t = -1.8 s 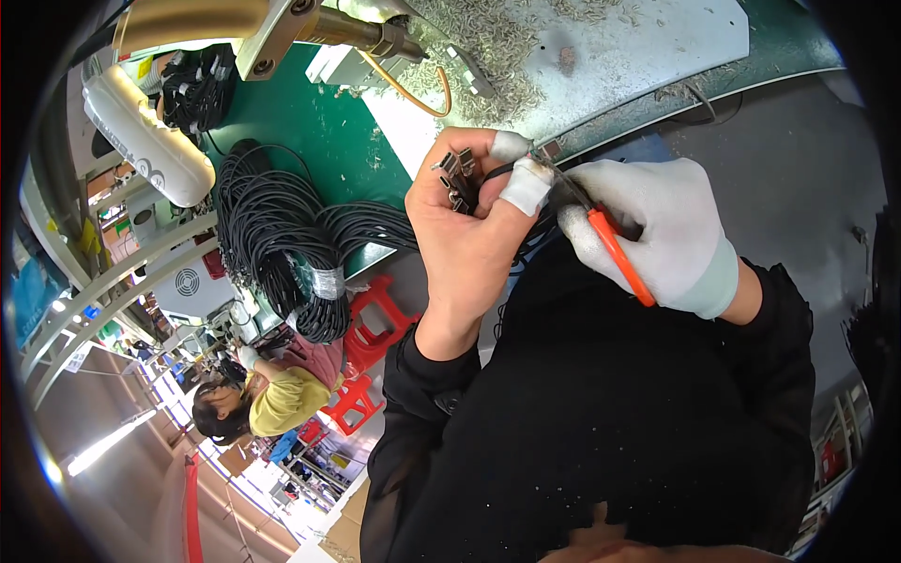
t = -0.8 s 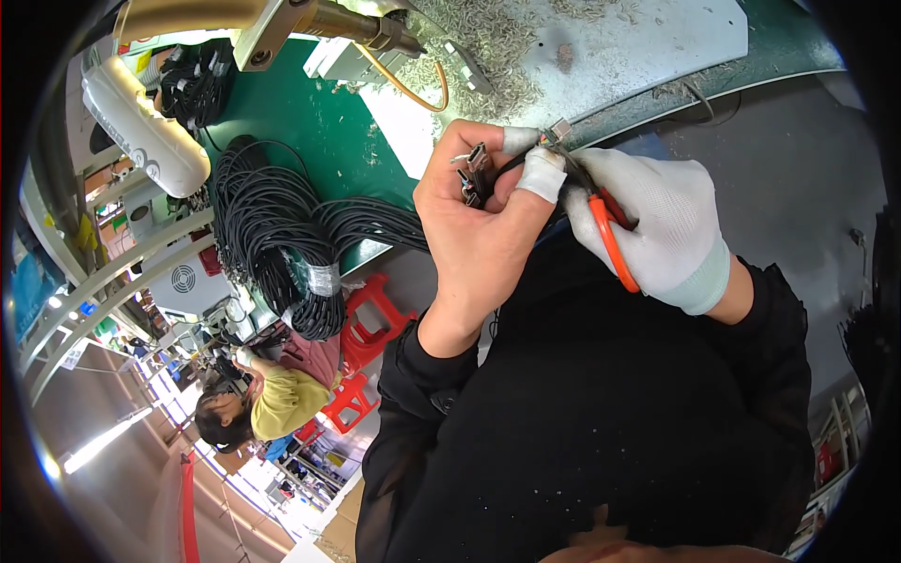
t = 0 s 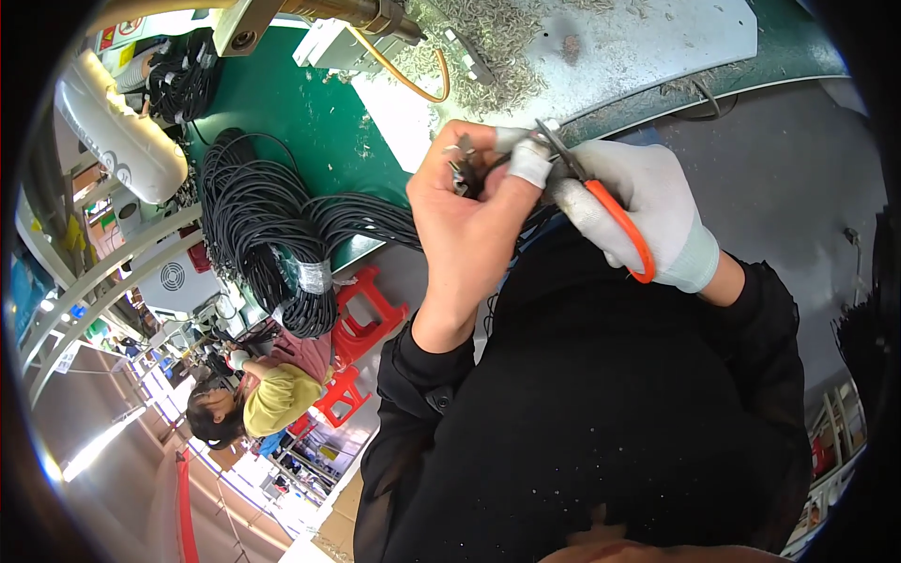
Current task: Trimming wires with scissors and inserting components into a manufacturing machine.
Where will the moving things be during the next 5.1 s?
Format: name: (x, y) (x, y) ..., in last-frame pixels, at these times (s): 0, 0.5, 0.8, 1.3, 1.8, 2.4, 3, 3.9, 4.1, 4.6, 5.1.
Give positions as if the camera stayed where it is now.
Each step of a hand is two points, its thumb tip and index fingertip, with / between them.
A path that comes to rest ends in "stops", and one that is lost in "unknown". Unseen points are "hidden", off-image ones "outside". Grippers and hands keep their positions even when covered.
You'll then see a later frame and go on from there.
orange-handled scissors: (594, 189) (496, 28) (491, 15) (489, 10) (494, 13) (604, 193) (643, 225) (640, 250) (642, 251) (677, 189) (606, 197)
bunch of black cables with metal connectors: (481, 172) (432, 94) (429, 100) (430, 119) (428, 106) (452, 181) (462, 194) (482, 217) (487, 220) (449, 195) (473, 219)
left hand: (525, 151)/(499, 144) (439, 73)/(441, 75) (433, 76)/(433, 71) (425, 84)/(423, 69) (450, 75)/(443, 63) (494, 190)/(512, 164) (502, 209)/(528, 185) (521, 206)/(536, 199) (531, 216)/(547, 205) (506, 186)/(520, 171) (519, 219)/(530, 194)
right hand: (570, 188)/(570, 191) (466, 35)/(501, 52) (470, 46)/(513, 36) (466, 43)/(503, 29) (462, 35)/(501, 57) (583, 222)/(641, 235) (623, 251)/(629, 254) (624, 287)/(628, 299) (626, 294)/(632, 308) (634, 196)/(642, 171) (568, 201)/(592, 179)

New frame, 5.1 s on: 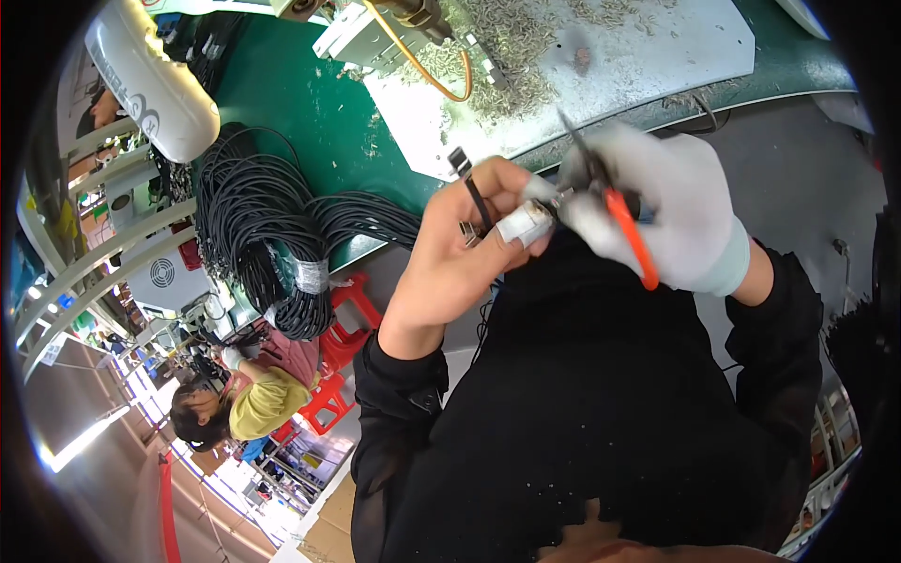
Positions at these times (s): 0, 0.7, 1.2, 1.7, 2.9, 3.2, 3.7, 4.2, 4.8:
orange-handled scissors: (614, 200) (608, 206) (590, 206) (614, 227) (605, 201) (615, 186) (518, 21) (506, 20) (501, 22)
bunch of black cables with metal connectors: (486, 218) (515, 245) (466, 206) (483, 194) (495, 184) (470, 180) (441, 89) (445, 126) (438, 109)
left hand: (530, 219)/(539, 197) (539, 230)/(538, 204) (526, 191)/(500, 178) (541, 177)/(514, 160) (542, 169)/(526, 147) (507, 153)/(496, 143) (461, 68)/(461, 73) (432, 86)/(430, 89) (433, 83)/(443, 81)
right hand: (579, 202)/(600, 184) (579, 226)/(590, 237) (595, 203)/(589, 162) (590, 240)/(582, 203) (572, 216)/(581, 221) (585, 181)/(583, 184) (494, 34)/(509, 49) (485, 42)/(507, 43) (477, 39)/(497, 61)

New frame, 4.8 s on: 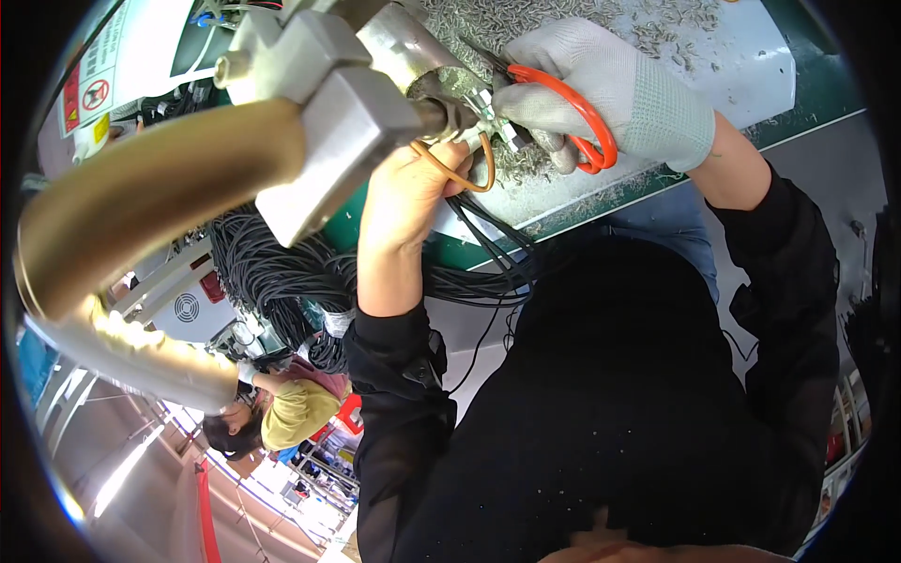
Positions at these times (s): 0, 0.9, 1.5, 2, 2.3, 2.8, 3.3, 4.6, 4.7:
orange-handled scissors: (524, 75) (677, 328) (682, 253) (677, 303) (670, 335) (661, 294) (654, 280) (657, 298) (651, 289)
bunch of black cables with metal connectors: (456, 162) (512, 281) (591, 309) (570, 318) (611, 351) (543, 293) (549, 269) (560, 267) (571, 263)
left hand: (448, 134)/(457, 126) (541, 306)/(565, 276) (619, 304)/(620, 269) (608, 301)/(593, 285) (596, 343)/(619, 360) (585, 285)/(581, 260) (595, 277)/(576, 257) (598, 260)/(579, 247) (598, 252)/(581, 242)
right hand: (499, 105)/(521, 119) (655, 355)/(666, 348) (660, 265)/(666, 230) (651, 282)/(654, 256) (649, 329)/(648, 348) (634, 283)/(644, 262) (673, 260)/(667, 242) (628, 289)/(635, 269) (634, 275)/(644, 255)

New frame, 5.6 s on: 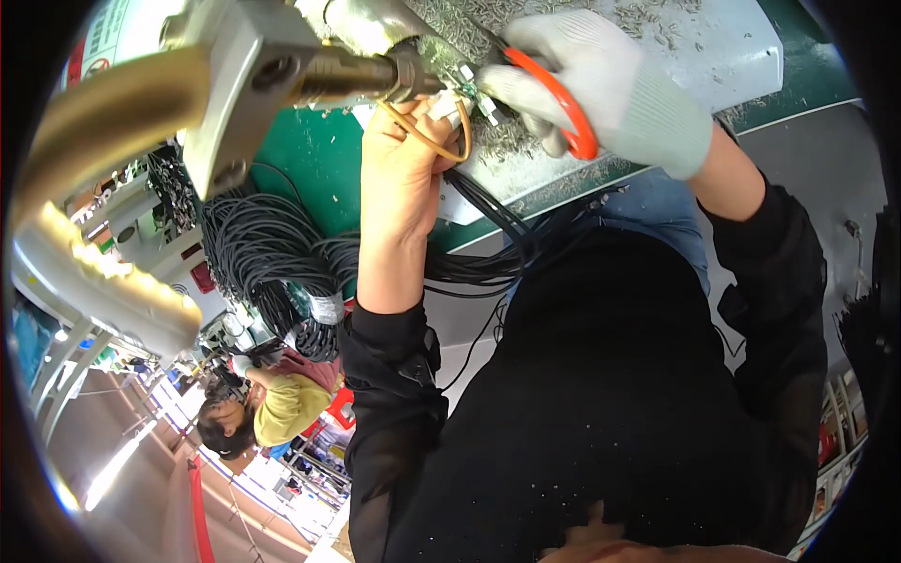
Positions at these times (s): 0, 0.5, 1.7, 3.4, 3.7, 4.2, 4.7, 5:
orange-handled scissors: (521, 61) (510, 42) (716, 121) (713, 217) (691, 245) (677, 316) (655, 295) (673, 268)
bunch of black cables with metal connectors: (442, 141) (450, 139) (461, 212) (624, 243) (598, 261) (583, 293) (565, 273) (580, 250)
left hand: (441, 109)/(444, 103) (467, 115)/(455, 110) (416, 185)/(462, 173) (623, 238)/(633, 205) (607, 270)/(607, 236) (610, 295)/(602, 277) (599, 272)/(596, 248) (613, 256)/(606, 235)
right hand: (502, 80)/(535, 77) (484, 78)/(519, 81) (678, 126)/(684, 106) (687, 240)/(691, 245) (681, 232)/(688, 217) (650, 287)/(652, 280) (646, 285)/(647, 256) (690, 254)/(687, 225)

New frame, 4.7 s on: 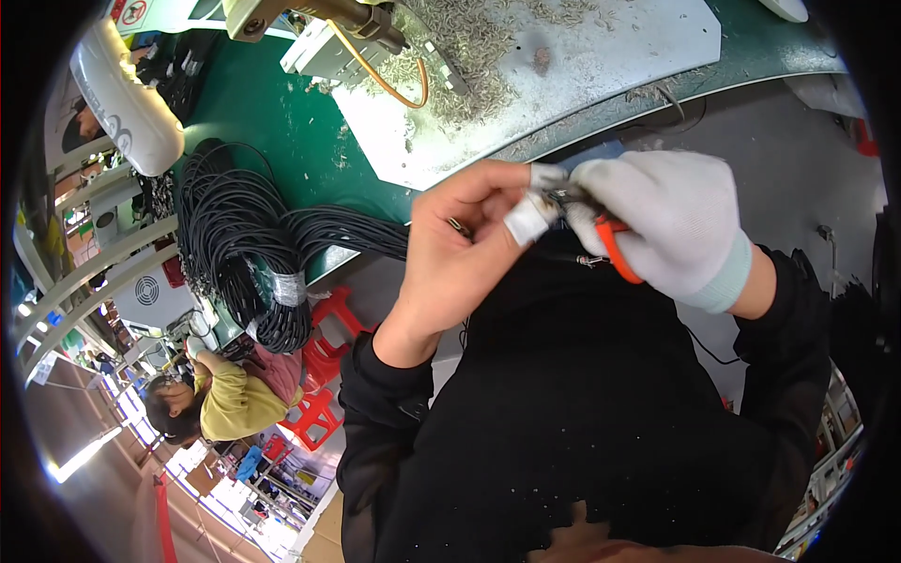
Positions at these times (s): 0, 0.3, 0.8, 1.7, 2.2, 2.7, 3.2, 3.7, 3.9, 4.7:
orange-handled scissors: (605, 229) (622, 211) (644, 223) (578, 196) (524, 65) (470, 26) stops
bunch of black cables with metal connectors: (514, 211) (528, 191) (531, 171) (492, 166) (445, 140) (428, 128) (441, 116) stops
left hand: (547, 209)/(542, 185) (560, 197)/(552, 177) (561, 170)/(544, 150) (513, 158)/(501, 139) (426, 115)/(424, 102) (421, 91)/(417, 73) (419, 74)/(410, 78) (422, 96)/(413, 89) (421, 89)/(416, 77) (419, 87)/(413, 78)
right hand: (596, 225)/(591, 187) (639, 201)/(630, 164) (611, 223)/(615, 193) (545, 199)/(546, 191) (486, 83)/(511, 102) (441, 44)/(467, 62) (441, 51)/(464, 66) (439, 46)/(466, 65) (438, 48)/(468, 64) (450, 53)/(476, 71)

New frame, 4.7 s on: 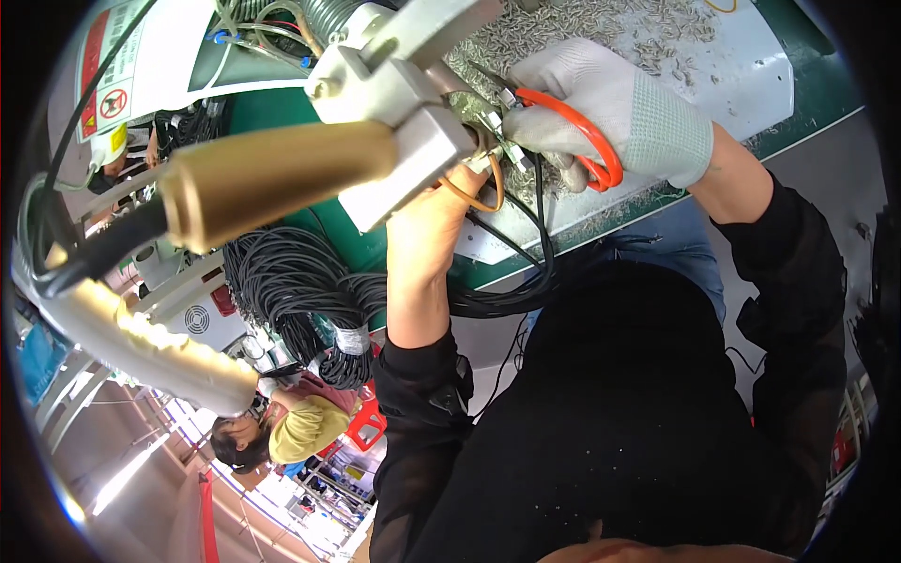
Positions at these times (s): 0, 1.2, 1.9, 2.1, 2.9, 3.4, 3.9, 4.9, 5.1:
orange-handled scissors: (534, 97) (675, 252) (656, 345) (727, 266) (685, 263) (676, 317) (655, 302) (637, 302) (630, 221)
bunch of black cables with metal connectors: (507, 197) (566, 283) (602, 330) (590, 265) (620, 306) (634, 337) (566, 294) (560, 260) (507, 255)
left hand: (478, 154)/(468, 139) (571, 278)/(557, 249) (621, 365)/(627, 318) (631, 330)/(612, 226) (633, 321)/(609, 221) (623, 343)/(632, 338) (605, 301)/(586, 280) (564, 264)/(559, 247) (515, 252)/(508, 238)
right hand: (515, 131)/(544, 146) (644, 277)/(649, 275) (626, 339)/(628, 289) (688, 279)/(700, 231) (657, 286)/(665, 292) (651, 329)/(663, 347) (655, 284)/(660, 264) (613, 305)/(620, 286) (633, 210)/(637, 196)

